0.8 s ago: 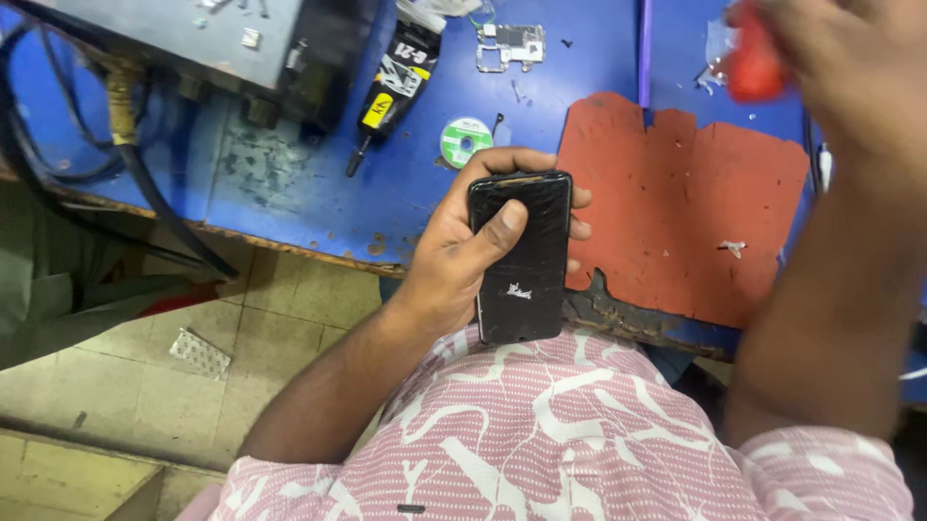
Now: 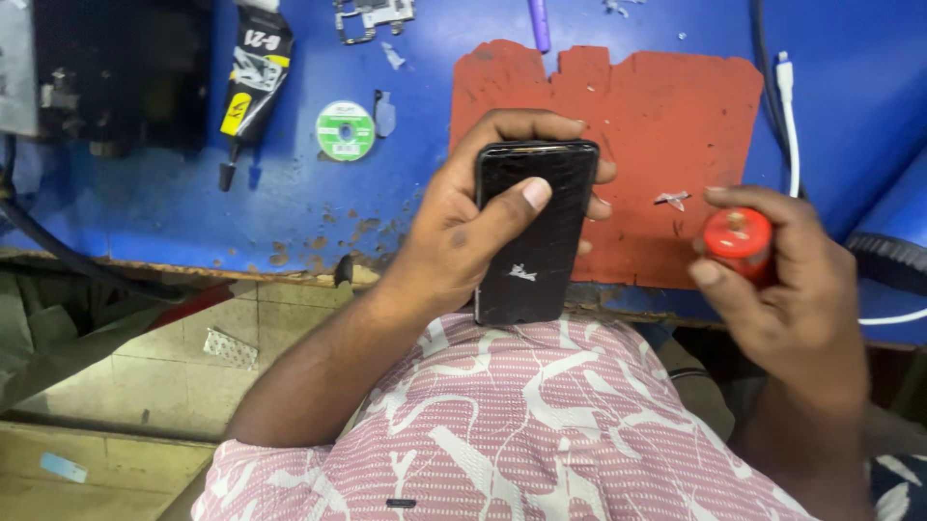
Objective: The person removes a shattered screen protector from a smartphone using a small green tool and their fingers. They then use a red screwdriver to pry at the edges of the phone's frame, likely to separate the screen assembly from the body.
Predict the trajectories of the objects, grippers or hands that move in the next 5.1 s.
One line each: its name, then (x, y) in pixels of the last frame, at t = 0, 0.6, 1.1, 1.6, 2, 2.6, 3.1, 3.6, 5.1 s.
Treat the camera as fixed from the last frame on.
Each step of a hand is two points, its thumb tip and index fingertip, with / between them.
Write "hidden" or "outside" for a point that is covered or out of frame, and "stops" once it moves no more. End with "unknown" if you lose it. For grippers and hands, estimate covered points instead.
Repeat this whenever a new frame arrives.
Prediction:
black smartphone with cracked screen: (530, 232) (534, 222) (534, 223) (539, 223) (541, 228) (541, 235) (551, 239) (558, 234) (561, 236)
red needle-tipped tool: (737, 243) (695, 229) (697, 232) (697, 232) (697, 233) (702, 237) (696, 239) (696, 239) (682, 240)
left hand: (540, 185)/(565, 133) (546, 174)/(566, 125) (546, 176)/(563, 128) (549, 181)/(566, 129) (553, 184)/(565, 142) (552, 190)/(568, 137) (558, 195)/(579, 144) stops
right hand: (687, 263)/(727, 202) (677, 231)/(704, 182) (677, 231)/(707, 182) (681, 232)/(707, 186) (672, 234)/(705, 186) (680, 233)/(711, 189) (669, 238)/(704, 193) (671, 239)/(707, 188) (656, 243)/(693, 187)

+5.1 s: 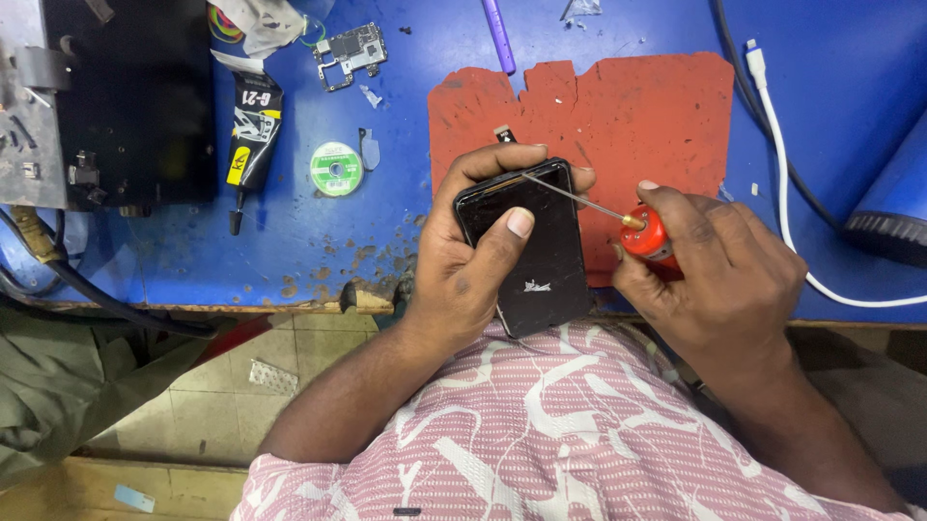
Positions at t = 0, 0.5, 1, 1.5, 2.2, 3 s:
black smartphone with cracked screen: (527, 247) (529, 253) (530, 254) (530, 256) (535, 263) (536, 268)
red needle-tipped tool: (652, 239) (645, 242) (638, 244) (638, 242) (630, 243) (627, 245)
left hand: (522, 213)/(533, 160) (527, 219)/(537, 172) (529, 221)/(540, 175) (530, 225)/(542, 175) (540, 234)/(556, 179) (538, 239)/(554, 192)
right hand: (630, 243)/(652, 187) (624, 245)/(644, 189) (619, 246)/(638, 193) (619, 240)/(637, 194) (603, 246)/(631, 199) (589, 254)/(627, 201)

